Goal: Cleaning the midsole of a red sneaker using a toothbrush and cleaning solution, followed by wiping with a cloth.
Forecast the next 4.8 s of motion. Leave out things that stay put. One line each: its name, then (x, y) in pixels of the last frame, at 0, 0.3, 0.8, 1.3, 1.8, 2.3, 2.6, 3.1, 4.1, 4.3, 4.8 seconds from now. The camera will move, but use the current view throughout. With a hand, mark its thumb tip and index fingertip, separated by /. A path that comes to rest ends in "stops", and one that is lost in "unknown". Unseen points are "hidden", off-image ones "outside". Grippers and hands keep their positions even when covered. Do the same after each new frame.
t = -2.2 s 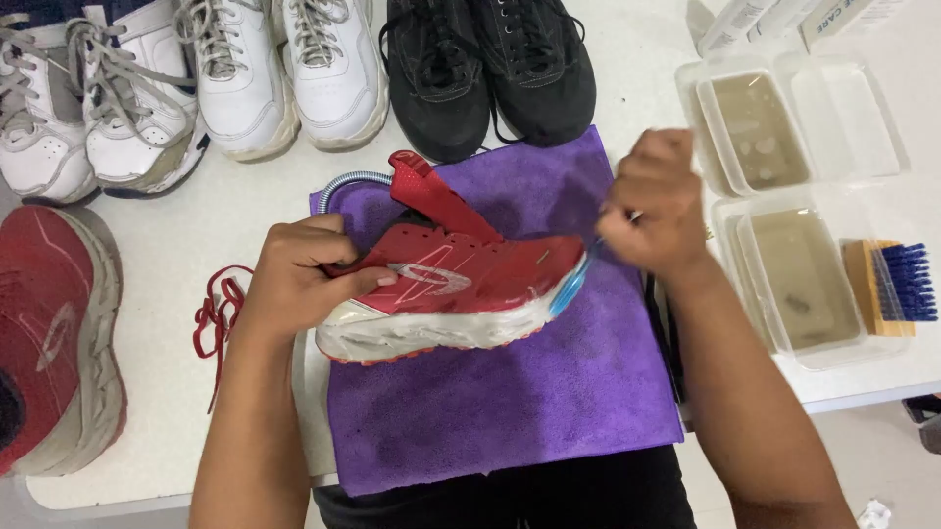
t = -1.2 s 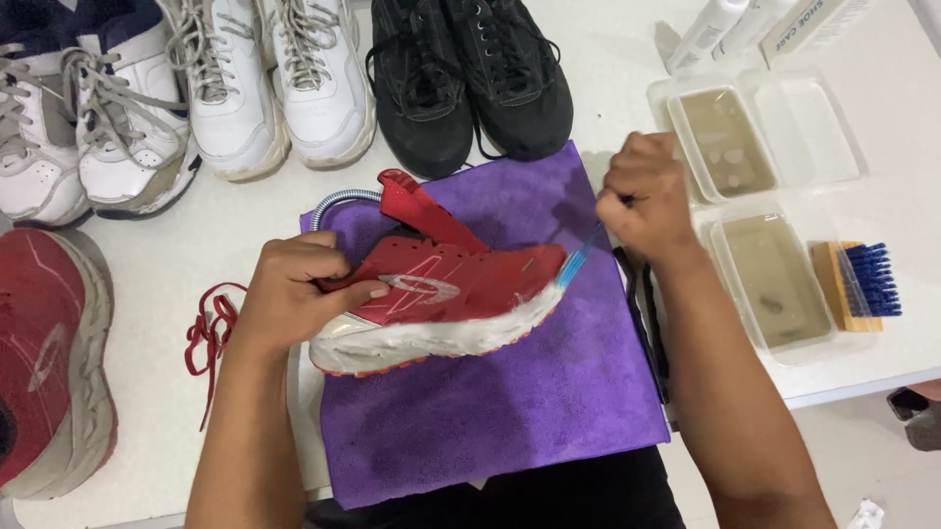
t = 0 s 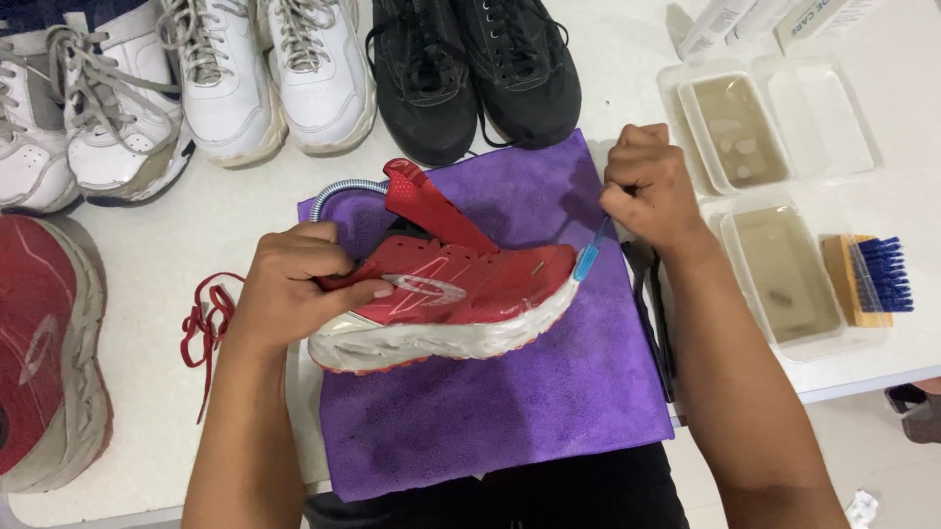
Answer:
red sneaker without laces: (441, 298) (443, 296) (447, 252) (461, 252) (439, 275) (451, 274) (447, 271) (447, 296) (462, 313) (461, 313) (469, 309)
blue toothbrush: (603, 229) (650, 200) (674, 218) (661, 237) (658, 316) (672, 318) (660, 321) (660, 313) (650, 307) (660, 282) (628, 354)
left hand: (390, 284)/(338, 295) (375, 279)/(328, 288) (364, 304)/(323, 307) (383, 285)/(345, 302) (353, 265)/(345, 258) (355, 290)/(341, 278) (366, 303)/(353, 290) (402, 342)/(358, 298) (412, 358)/(383, 294) (413, 358)/(386, 289) (421, 356)/(387, 287)
right hand: (597, 174)/(630, 204) (643, 149)/(647, 191) (657, 172)/(655, 207) (630, 203)/(588, 170) (629, 255)/(582, 225) (645, 263)/(597, 224) (637, 259)/(594, 227) (652, 242)/(658, 256) (636, 223)/(657, 231) (673, 179)/(681, 219) (645, 284)/(666, 292)

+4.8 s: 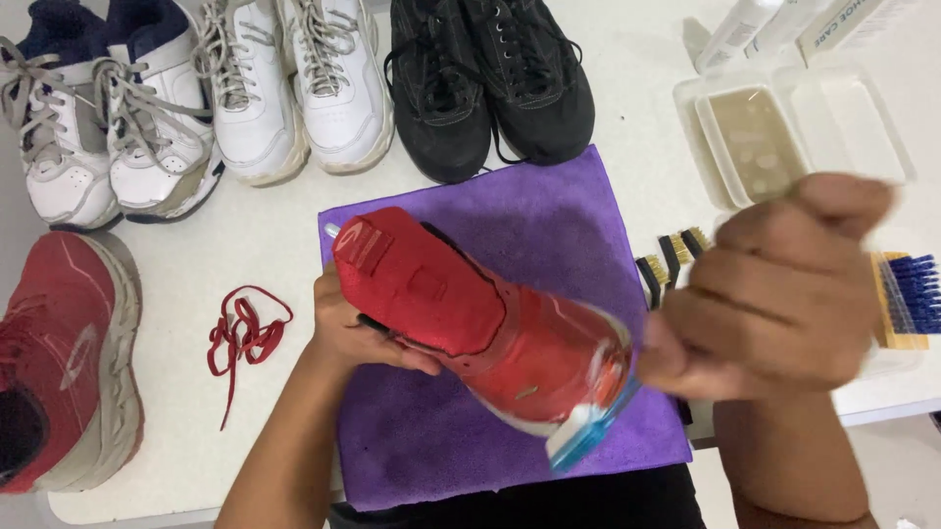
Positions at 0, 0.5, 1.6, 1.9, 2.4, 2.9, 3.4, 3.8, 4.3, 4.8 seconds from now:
red sneaker without laces: (482, 326) (479, 314) (457, 312) (470, 317) (464, 315) (442, 298) (433, 254) (457, 281) stops
blue toothbrush: (635, 382) (705, 312) (652, 244) (686, 265) (624, 349) (655, 260) (663, 210) (617, 205) (555, 267) (552, 268)
left hand: (434, 373)/(402, 304) (439, 366)/(401, 304) (416, 359)/(384, 294) (422, 365)/(394, 295) (416, 362)/(391, 288) (402, 348)/(375, 289) (352, 249)/(364, 257) (411, 262)/(413, 271) (409, 269)/(407, 280) (401, 269)/(405, 281)
right hand: (652, 313)/(675, 320) (754, 201)/(762, 233) (675, 159)/(673, 204) (693, 172)/(688, 212) (627, 251)/(651, 285) (683, 174)/(674, 216) (696, 140)/(694, 200) (653, 153)/(673, 186) (545, 210)/(589, 241) (541, 222)/(573, 243)

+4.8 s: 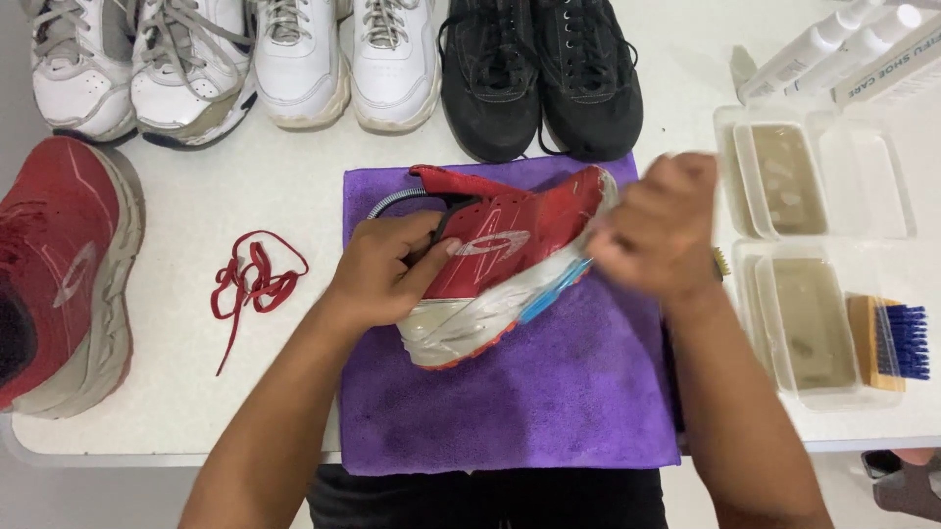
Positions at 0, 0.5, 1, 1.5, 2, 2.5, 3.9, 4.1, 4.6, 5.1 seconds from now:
blue toothbrush: (591, 262) (599, 262) (621, 241) (639, 227) (641, 225) (615, 240) (621, 237) (573, 264) (578, 274) (622, 244)
left hand: (446, 238)/(447, 251) (454, 241)/(425, 260) (453, 239)/(422, 260) (456, 241)/(427, 258) (456, 242)/(427, 259) (457, 242)/(432, 257) (457, 242)/(436, 253) (451, 241)/(459, 241) (457, 241)/(434, 255) (455, 241)/(433, 255)
right hand: (589, 214)/(615, 240) (627, 214)/(646, 238) (664, 187)/(686, 218) (681, 170)/(705, 205) (690, 168)/(708, 210) (660, 194)/(676, 217) (660, 181)/(678, 216) (583, 215)/(599, 243) (606, 224)/(627, 249) (665, 190)/(685, 223)

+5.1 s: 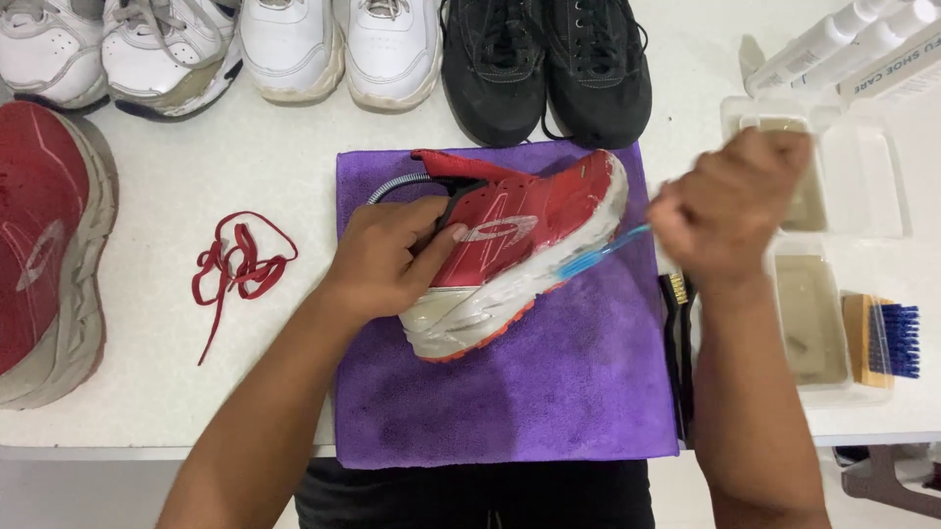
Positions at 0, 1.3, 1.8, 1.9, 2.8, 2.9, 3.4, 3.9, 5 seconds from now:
blue toothbrush: (629, 237) (582, 281) (653, 198) (657, 202) (622, 234) (626, 235) (645, 232) (673, 211) (612, 247)
left hand: (457, 228)/(432, 243) (455, 224)/(463, 225) (459, 229)/(431, 244) (460, 229)/(431, 245) (457, 228)/(440, 243) (456, 227)/(441, 239) (425, 255)/(439, 240) (437, 239)/(441, 227) (429, 230)/(455, 206)
right hand: (677, 182)/(696, 216) (598, 222)/(632, 256) (712, 162)/(720, 189) (704, 163)/(712, 194) (642, 172)/(673, 214) (653, 175)/(677, 213) (676, 168)/(702, 209) (717, 157)/(730, 198) (622, 188)/(657, 223)

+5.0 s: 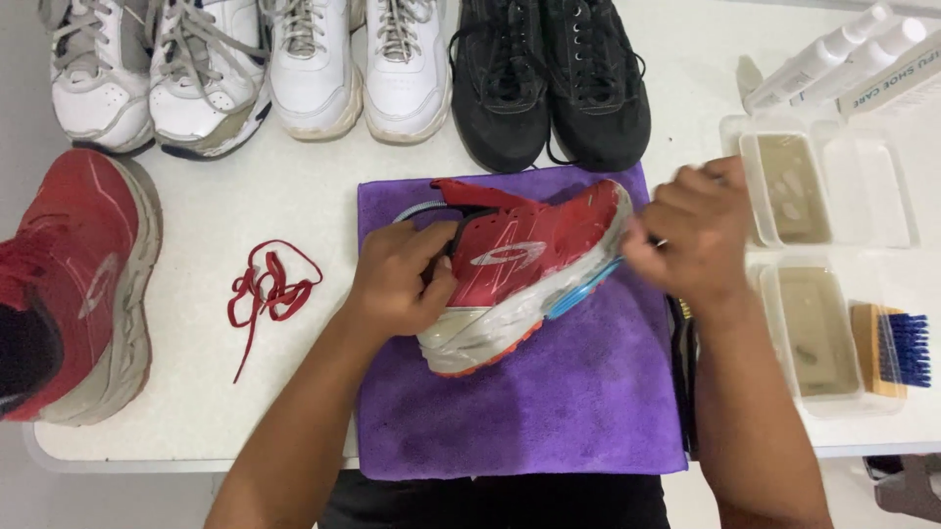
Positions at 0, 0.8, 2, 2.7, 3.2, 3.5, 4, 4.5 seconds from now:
blue toothbrush: (615, 264) (629, 245) (619, 271) (606, 270) (635, 257) (630, 265) (617, 261) (642, 238)
left hand: (442, 254)/(466, 232) (438, 250)/(464, 232) (439, 258)/(464, 237) (442, 260)/(463, 236) (440, 264)/(452, 250) (441, 265)/(463, 246) (437, 261)/(455, 249) (437, 265)/(454, 250)
right hand: (621, 210)/(657, 241) (652, 191)/(676, 223) (640, 210)/(672, 244) (627, 213)/(655, 243) (667, 198)/(690, 234) (641, 207)/(677, 241) (632, 208)/(657, 240) (684, 185)/(703, 228)

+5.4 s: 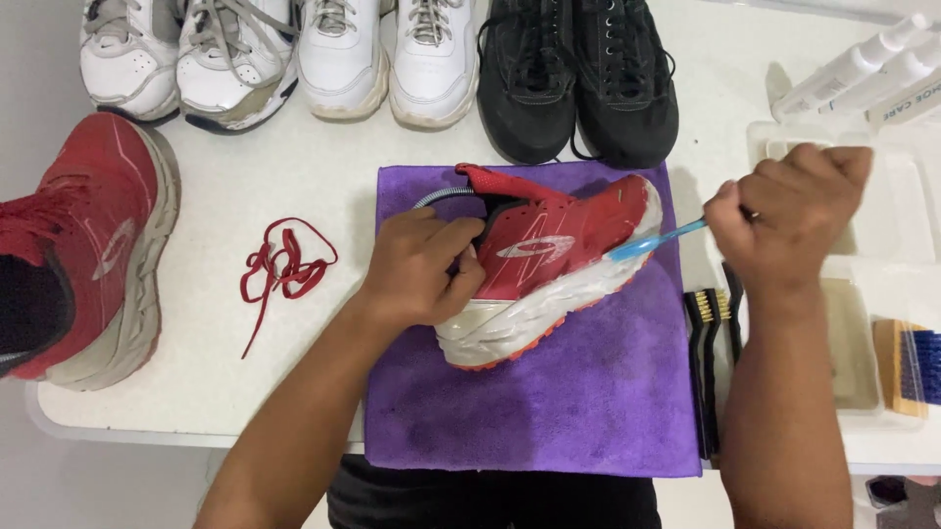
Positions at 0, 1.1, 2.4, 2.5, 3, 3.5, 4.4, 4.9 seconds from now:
blue toothbrush: (685, 229) (631, 256) (642, 278) (630, 294) (590, 324) (588, 316) (581, 323) (576, 333)
right hand: (739, 177)/(749, 222) (673, 207)/(690, 236) (686, 229)/(701, 278) (648, 259)/(690, 301) (607, 321)/(636, 336) (596, 324)/(631, 330) (591, 334)/(620, 334) (587, 336)/(619, 341)

